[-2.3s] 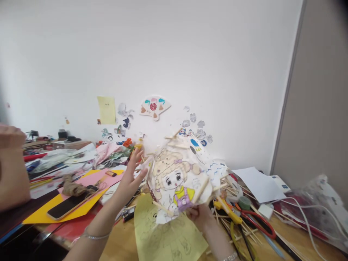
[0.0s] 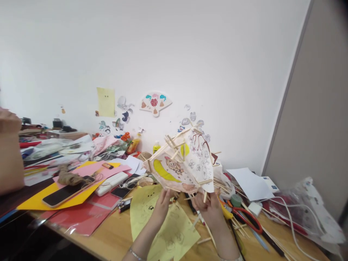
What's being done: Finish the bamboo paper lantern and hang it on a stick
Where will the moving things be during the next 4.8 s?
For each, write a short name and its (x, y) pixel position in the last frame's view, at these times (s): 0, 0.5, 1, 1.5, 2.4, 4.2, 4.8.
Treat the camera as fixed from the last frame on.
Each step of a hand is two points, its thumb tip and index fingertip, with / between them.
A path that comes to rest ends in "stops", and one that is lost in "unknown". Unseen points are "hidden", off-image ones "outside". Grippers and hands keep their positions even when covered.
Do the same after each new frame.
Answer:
bamboo-frame paper lantern with drawings: (179, 164) (168, 164) (160, 173) (163, 174) (161, 173) (159, 176) (170, 190)
yellow hot glue gun: (225, 209) (225, 209) (225, 209) (225, 209) (225, 209) (225, 209) (211, 201)
left hand: (171, 187)/(174, 187) (154, 194)/(153, 192) (153, 210)/(150, 195) (139, 211)/(142, 196) (133, 201)/(140, 189) (138, 208)/(138, 199) (144, 213)/(142, 213)

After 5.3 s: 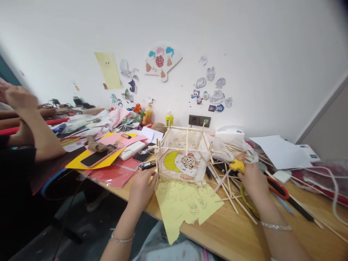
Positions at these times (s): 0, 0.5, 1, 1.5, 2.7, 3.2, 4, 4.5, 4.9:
yellow hot glue gun: (238, 167) (228, 204) (169, 200) stops
left hand: (157, 174)/(157, 175) (156, 179)/(158, 180) (155, 180)/(157, 181) (154, 180)/(157, 181) (156, 181)/(158, 183) stops
right hand: (241, 171)/(245, 167) (220, 190)/(218, 185) (173, 192)/(177, 195) (176, 188)/(176, 195) (178, 189)/(176, 196) (178, 189)/(177, 196) (174, 189)/(174, 195) stops

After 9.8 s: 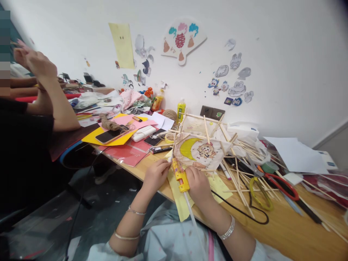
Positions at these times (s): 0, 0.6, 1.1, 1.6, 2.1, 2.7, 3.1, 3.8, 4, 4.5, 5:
yellow hot glue gun: (181, 177) (181, 175) (183, 173) (183, 172) (185, 171) (191, 174) (187, 172) (181, 173) stops
left hand: (168, 166)/(172, 166) (168, 166)/(172, 167) (168, 166)/(172, 167) (168, 166)/(172, 167) (168, 166)/(172, 167) (167, 158)/(168, 158) (173, 151)/(173, 151) (169, 151)/(171, 153) (169, 151)/(171, 153) (170, 152)/(172, 154) (170, 154)/(172, 155)
right hand: (188, 173)/(185, 175) (186, 170)/(184, 171) (188, 168)/(185, 169) (187, 168)/(185, 167) (187, 168)/(185, 167) (190, 172)/(190, 171) (186, 169)/(187, 170) (185, 169)/(184, 173) (184, 170)/(185, 174) (186, 170)/(184, 177) (187, 170)/(185, 177)

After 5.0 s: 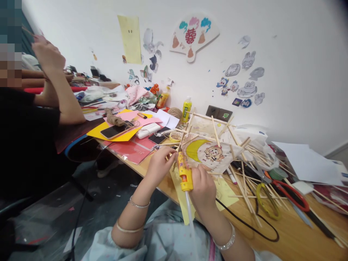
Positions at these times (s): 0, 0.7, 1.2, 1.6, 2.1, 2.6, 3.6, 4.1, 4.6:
yellow hot glue gun: (185, 175) (184, 176) (188, 183) (183, 172) (188, 174) (186, 176) (183, 179) (183, 176) (185, 172)
left hand: (175, 154)/(177, 154) (174, 155)/(178, 155) (175, 158)/(179, 156) (172, 160)/(176, 159) stops
right hand: (193, 172)/(190, 179) (191, 173)/(189, 181) (193, 179)/(193, 186) (188, 169)/(188, 175) (192, 171)/(191, 176) (192, 173)/(190, 180) (189, 176)/(188, 184) (189, 174)/(188, 181) (190, 169)/(189, 177)

